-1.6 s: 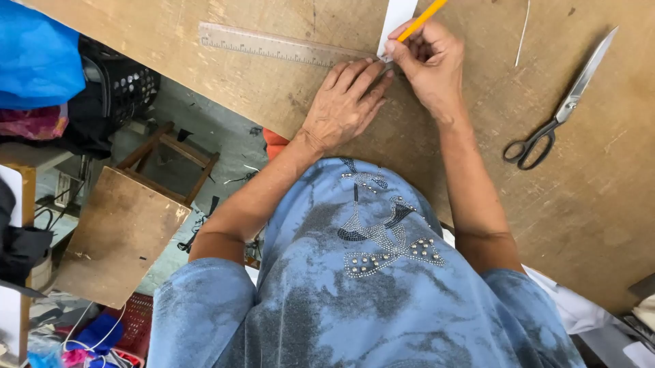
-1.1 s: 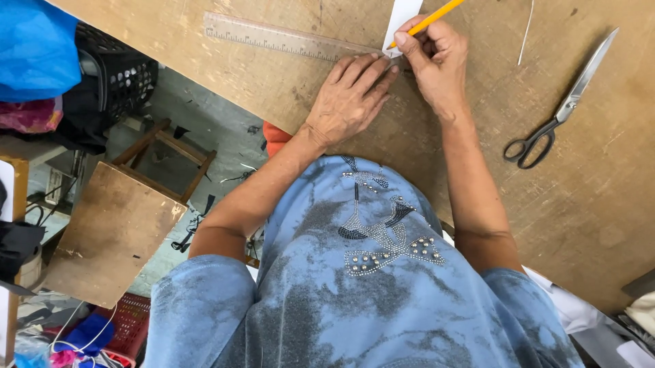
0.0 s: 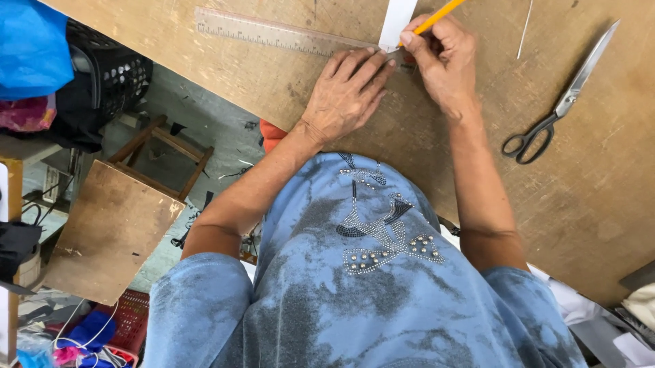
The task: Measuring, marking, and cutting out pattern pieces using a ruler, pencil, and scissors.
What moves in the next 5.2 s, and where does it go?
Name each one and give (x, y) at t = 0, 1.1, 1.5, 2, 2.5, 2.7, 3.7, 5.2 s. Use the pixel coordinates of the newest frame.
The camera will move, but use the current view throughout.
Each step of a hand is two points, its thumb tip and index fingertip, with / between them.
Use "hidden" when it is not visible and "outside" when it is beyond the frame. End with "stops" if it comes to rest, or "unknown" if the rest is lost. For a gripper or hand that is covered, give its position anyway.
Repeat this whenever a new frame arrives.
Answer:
clear plastic ruler: (305, 41) (326, 56) (329, 59) (429, 134) (427, 29) (382, 30) stops
yellow pencil: (440, 14) (397, 82) (394, 77) (502, 141) (458, 84) (398, 97) (467, 70) (463, 69)
small white pointed pattern strip: (400, 10) (339, 9) (344, 31) (341, 35) (351, 43) stops
left hand: (383, 89)/(392, 61) (355, 25)/(366, 14) (351, 27)/(344, 22) (336, 31)/(347, 12) (359, 47)/(367, 25) (375, 66)/(378, 9) (382, 75)/(377, 23) (381, 76)/(376, 24)
right hand: (404, 33)/(405, 32) (406, 93)/(414, 82) (406, 99)/(416, 83) (490, 161)/(492, 145) (421, 127)/(436, 107) (389, 132)/(397, 120) (422, 37)/(423, 35) (416, 36)/(415, 36)

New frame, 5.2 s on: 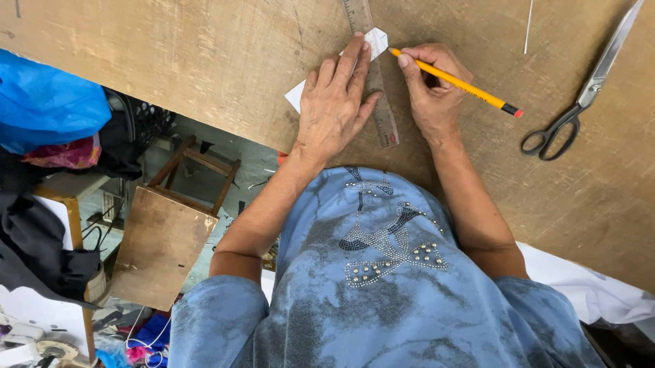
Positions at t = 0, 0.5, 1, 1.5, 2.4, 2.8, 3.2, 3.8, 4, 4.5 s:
yellow pencil: (456, 82) (462, 83) (462, 85) (466, 83) (452, 92) (450, 96) (452, 96) (448, 88) (445, 85) (418, 145)
left hand: (378, 92)/(365, 45) (375, 92)/(361, 46) (376, 91)/(364, 46) (378, 91)/(366, 46) (381, 91)/(372, 43) (379, 91)/(373, 42) (378, 91)/(375, 40) (375, 91)/(374, 41) (376, 90)/(374, 38) (355, 70)/(355, 33)
right hand: (403, 55)/(403, 55) (403, 55)/(402, 54) (403, 57)/(401, 56) (407, 56)/(405, 56) (400, 58)/(400, 60) (400, 60)/(400, 62) (399, 59)/(399, 61) (399, 53)/(398, 56) (398, 46)/(397, 48) (381, 92)/(374, 81)

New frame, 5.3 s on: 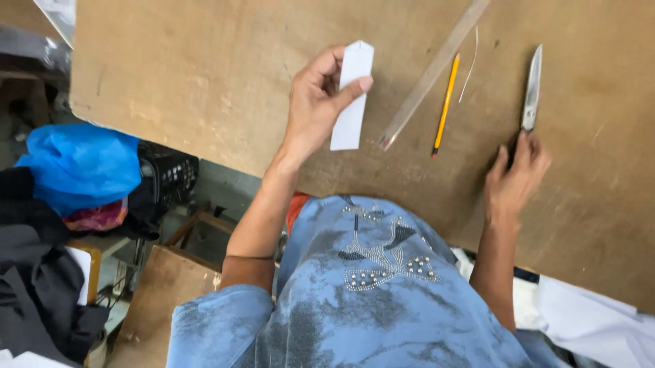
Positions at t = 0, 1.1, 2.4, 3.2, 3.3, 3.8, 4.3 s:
black-handled scissors: (528, 119) (439, 137) (413, 135) stops
small white pointed pattern strip: (352, 96) (359, 104) (359, 124) stops
left hand: (370, 81)/(362, 58) (393, 90)/(403, 82) (397, 104)/(395, 106) (395, 106)/(395, 108) (395, 108)/(395, 110) (394, 105)/(395, 106) (395, 105)/(397, 104)
right hand: (505, 148)/(524, 131) (438, 195)/(433, 194) (407, 189)/(418, 187) (402, 181)/(423, 191) (401, 182)/(425, 190) (402, 177)/(422, 189) (402, 174)/(425, 189)

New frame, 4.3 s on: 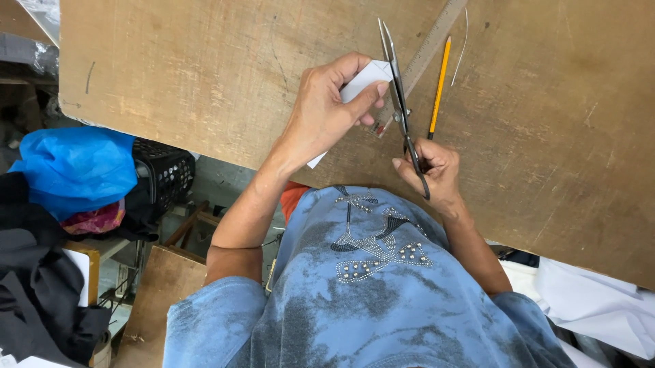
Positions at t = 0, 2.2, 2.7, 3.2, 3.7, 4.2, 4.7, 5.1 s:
black-handled scissors: (402, 114) (499, 102) stops
small white pointed pattern strip: (348, 106) (163, 19) (211, 12) (260, 6) (261, 28) (251, 36) stops
large white interfacing sheet: hidden outside outside (284, 6) (280, 15) stops
left hand: (384, 86)/(385, 85) outside unknown
right hand: (395, 159)/(419, 173) outside (250, 73)/(254, 64) (296, 41)/(294, 31) (294, 30)/(302, 32) (289, 37)/(294, 34) (289, 36)/(289, 30) (288, 34)/(287, 28)

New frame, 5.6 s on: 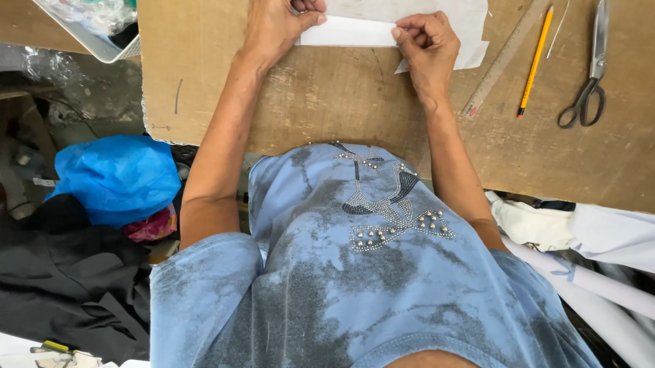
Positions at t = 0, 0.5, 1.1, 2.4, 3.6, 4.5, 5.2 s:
yellow pencil: (536, 60) (536, 60) (536, 60) (536, 60) (536, 60) (579, 7) outside
left hand: (324, 17)/(321, 11) (323, 19)/(319, 12) (322, 20)/(322, 12) (322, 18)/(321, 13) (367, 75)/(385, 27) (380, 89)/(384, 27) (380, 90)/(384, 32)
right hand: (396, 27)/(400, 22) (394, 30)/(397, 24) (394, 28)/(399, 22) (395, 28)/(399, 22) (397, 25)/(400, 19) (537, 20)/(562, 3) outside

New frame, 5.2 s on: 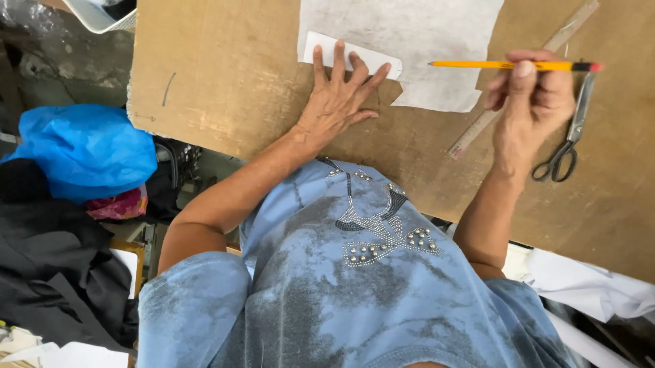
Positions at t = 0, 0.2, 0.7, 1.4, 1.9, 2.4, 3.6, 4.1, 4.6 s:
clear plastic ruler: (524, 79) (524, 79) (524, 79) (524, 79) (524, 79) (524, 83) (373, 53) (369, 58) (395, 66)
yellow pencil: (515, 65) (477, 55) (461, 60) (394, 34) (461, 63) (558, 66) (372, 38) (374, 48) (402, 72)
left hand: (376, 117)/(390, 65) (377, 118)/(390, 64) (382, 117)/(392, 63) (383, 114)/(376, 71) (384, 113)/(391, 61) (381, 113)/(392, 62) (377, 114)/(369, 61) (376, 113)/(363, 67) (377, 115)/(363, 69)
right hand: (521, 63)/(511, 58) (470, 53)/(465, 55) (422, 55)/(417, 54) (356, 36)/(349, 34) (420, 60)/(418, 59) (529, 87)/(538, 91) (383, 51)/(371, 35) (379, 56)/(372, 34) (413, 72)/(402, 56)

